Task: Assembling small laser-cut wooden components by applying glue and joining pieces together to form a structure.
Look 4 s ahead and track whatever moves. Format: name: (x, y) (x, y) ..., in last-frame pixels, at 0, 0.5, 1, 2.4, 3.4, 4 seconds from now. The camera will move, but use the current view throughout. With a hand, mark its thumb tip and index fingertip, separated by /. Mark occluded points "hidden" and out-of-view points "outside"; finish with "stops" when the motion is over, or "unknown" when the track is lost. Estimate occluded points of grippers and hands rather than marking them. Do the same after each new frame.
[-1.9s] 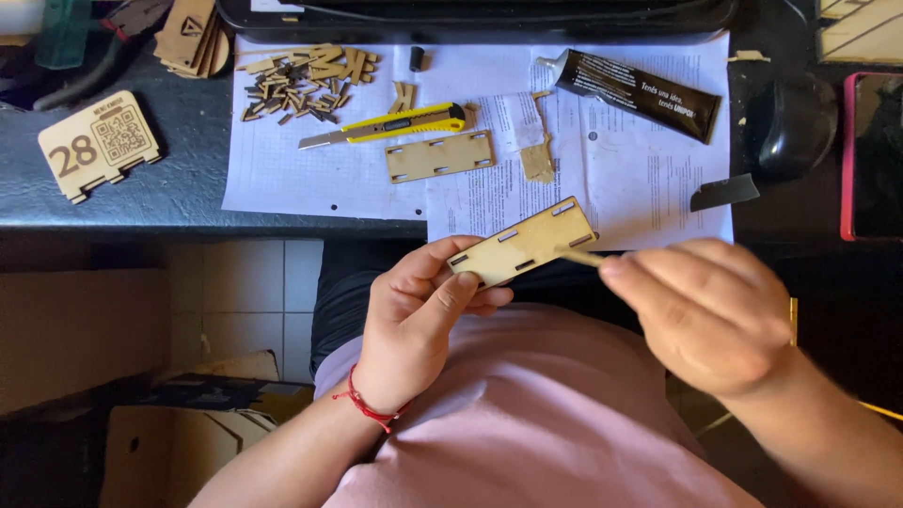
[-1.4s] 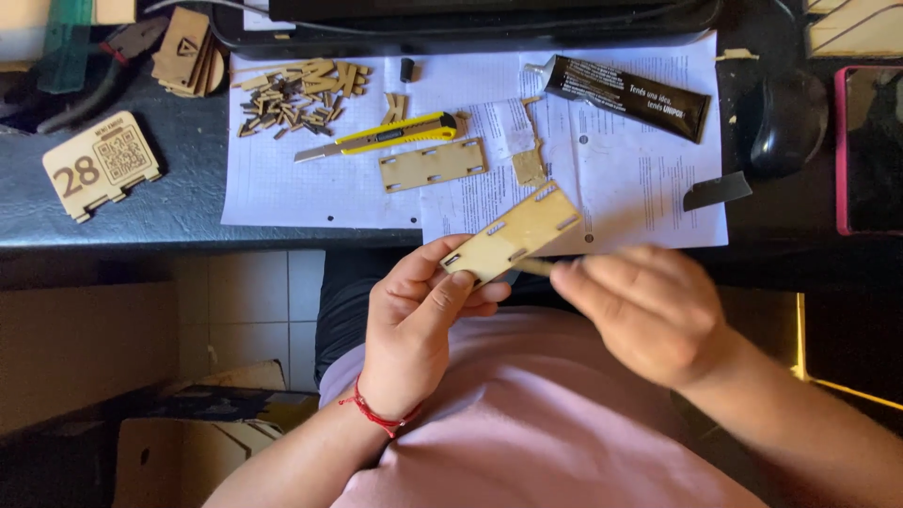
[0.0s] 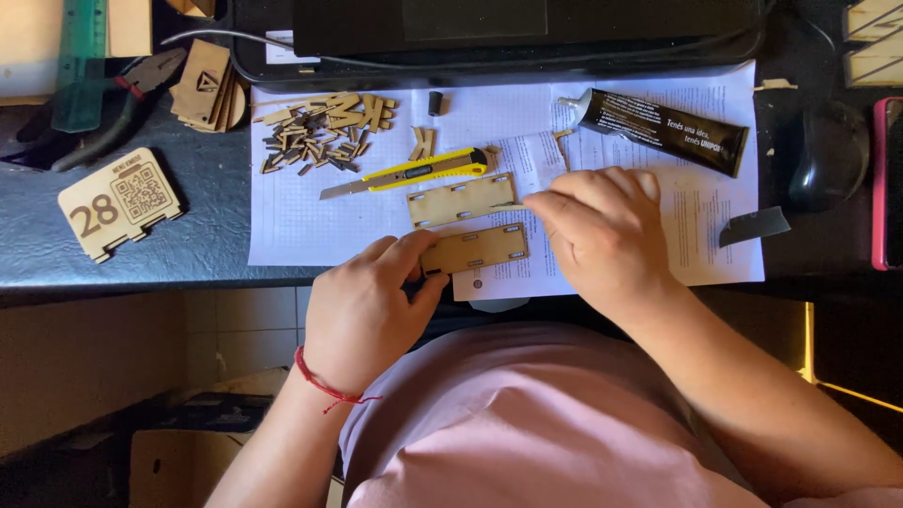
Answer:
black Unipox glue tube: (660, 130) (660, 130) (669, 111) (493, 233) (513, 231) (518, 232)
right hand: (544, 196)/(533, 206) (608, 161)/(624, 98) (660, 136)/(648, 82) (556, 239)/(539, 236) (581, 243)/(566, 241) (588, 241)/(568, 236)

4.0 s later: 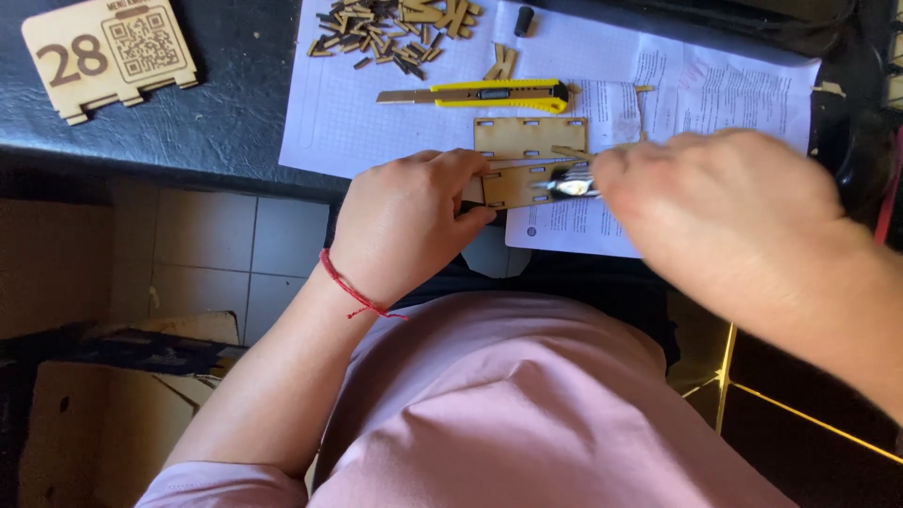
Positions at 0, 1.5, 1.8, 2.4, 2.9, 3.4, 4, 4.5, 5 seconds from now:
slotted wooden plate: (533, 185) (546, 178) (546, 180) (546, 181) (547, 188) (536, 191) (518, 239) (530, 292) (524, 282)
thin wooden stick: (576, 152) (576, 152) (576, 152) (576, 152) (576, 152) (576, 152) (611, 156) (593, 256) (579, 291)
black Unipox glue tube: (578, 182) (591, 251) (593, 246) (644, 242) (736, 176) (723, 117) (745, 131) stops
left hand: (476, 211)/(477, 176) (489, 211)/(485, 176) (492, 212)/(484, 178) (495, 215)/(487, 174) (489, 218)/(487, 177) (492, 226)/(476, 188) (458, 263)/(447, 215) (463, 243)/(500, 209) (480, 221)/(539, 195)
right hand: (667, 197)/(644, 190) (578, 288)/(578, 205) (587, 291)/(591, 206) (659, 231)/(633, 185) (694, 208)/(677, 149) (681, 147)/(700, 81) (637, 167)/(635, 169) (614, 271)/(601, 297) (618, 298)/(616, 291)

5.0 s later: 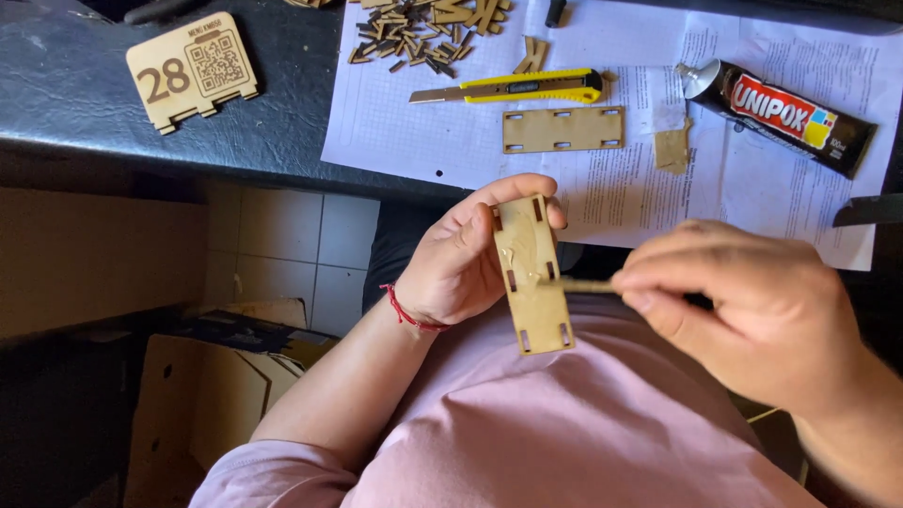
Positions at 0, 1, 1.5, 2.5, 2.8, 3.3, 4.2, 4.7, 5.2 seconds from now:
slotted wooden plate: (532, 275) (556, 309) (567, 317) (577, 291) (570, 277) (572, 282) (585, 298) (582, 304) (590, 310)
thin wooden stick: (581, 285) (595, 291) (584, 317) (611, 261) (605, 251) (608, 262) (641, 249) (676, 265) (669, 275)
left hand: (485, 215)/(552, 189) (510, 249)/(585, 232) (527, 264)/(595, 240) (521, 226)/(566, 220) (526, 262)/(582, 217) (543, 284)/(568, 214) (553, 303)/(586, 235) (548, 308)/(582, 240) (552, 312)/(590, 246)
right hand: (625, 294)/(622, 286) (642, 291)/(636, 283) (636, 323)/(626, 303) (654, 262)/(652, 265) (644, 252)/(644, 256) (651, 268)/(646, 267) (680, 267)/(677, 264) (718, 281)/(714, 279) (729, 296)/(718, 283)

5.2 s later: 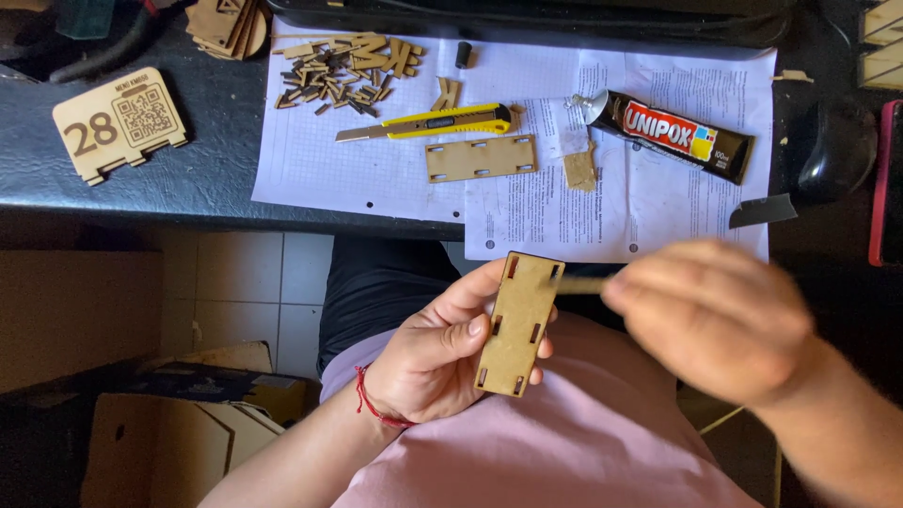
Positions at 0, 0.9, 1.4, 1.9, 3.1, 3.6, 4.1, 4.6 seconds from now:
slotted wooden plate: (519, 325) (527, 339) (526, 336) (532, 336) (501, 270) (495, 268) (490, 265) (489, 262)
thin wooden stick: (576, 285) (567, 264) (562, 290) (560, 250) (522, 300) (520, 296) (523, 316) (552, 320)
left hand: (483, 329)/(516, 264) (488, 339)/(536, 281) (489, 341)/(540, 279) (492, 340)/(537, 282) (473, 283)/(470, 235) (469, 281)/(458, 236) (465, 281)/(449, 238) (464, 274)/(456, 235)
right hand: (631, 299)/(621, 289) (648, 282)/(615, 251) (640, 298)/(612, 274) (628, 269)/(610, 254) (564, 312)/(560, 306) (561, 316)/(558, 306) (567, 329)/(556, 318) (605, 333)/(589, 322)

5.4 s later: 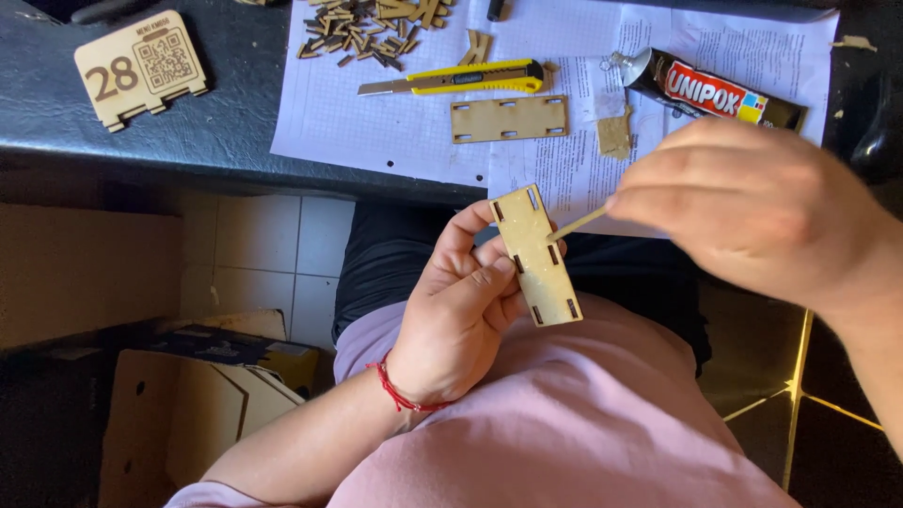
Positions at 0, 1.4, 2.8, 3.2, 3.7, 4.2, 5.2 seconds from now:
thin wooden stick: (578, 223) (549, 262) (551, 207) (560, 212) (582, 227) (585, 221) (589, 230)
left hand: (508, 256)/(505, 216) (524, 277)/(518, 211) (525, 283)/(512, 206) (525, 284)/(512, 208) (527, 288)/(511, 209) (532, 294)/(516, 210) (532, 288)/(521, 207)
right hand: (654, 188)/(619, 207) (599, 260)/(591, 254) (617, 181)/(593, 194) (626, 191)/(599, 206) (638, 211)/(619, 218) (634, 208)/(618, 212) (636, 214)/(626, 221)

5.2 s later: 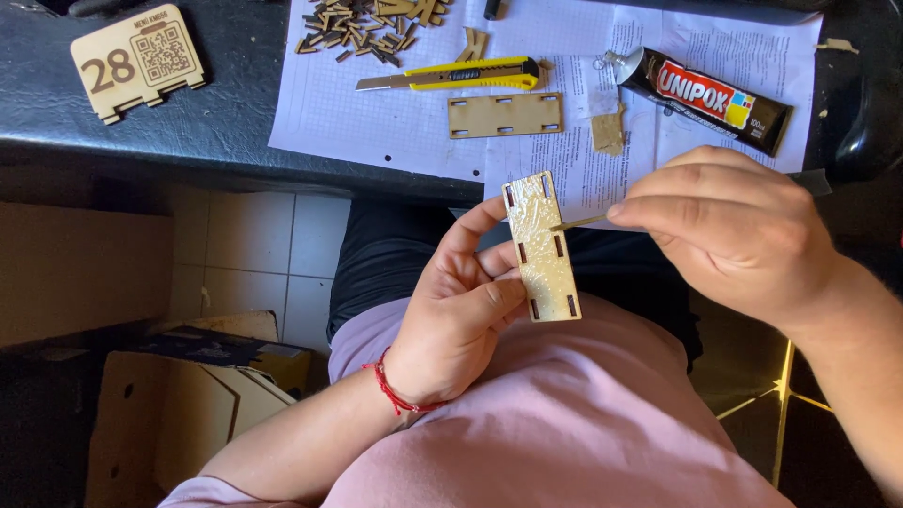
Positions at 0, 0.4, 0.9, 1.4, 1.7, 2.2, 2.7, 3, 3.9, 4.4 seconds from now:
slotted wooden plate: (542, 247) (543, 245) (546, 254) (538, 246) (507, 218) (498, 194) (507, 188) stops
thin wooden stick: (581, 222) (620, 202) (578, 228) (650, 276) (725, 254) (743, 266) (744, 256) (679, 182) (648, 119) (631, 115)
yellow utility knife: (457, 76) (457, 76) (457, 76) (457, 76) (457, 76) (457, 76) (457, 76) (457, 76) (460, 49) (462, 47)
left hand: (526, 279)/(515, 201) (525, 281)/(515, 198) (532, 289)/(520, 208) (526, 280)/(512, 204) (515, 242)/(494, 187) (540, 241)/(510, 188) (569, 240)/(567, 187) (481, 180)/(499, 204) (452, 113)/(465, 70) (441, 121)/(449, 95)
right hand: (626, 205)/(617, 212) (666, 189)/(655, 204) (612, 232)/(601, 225) (682, 268)/(661, 269) (752, 264)/(736, 254) (774, 268)/(758, 258) (780, 259)/(759, 259) (709, 202)/(705, 191) (680, 136)/(676, 133) (665, 125)/(659, 125)

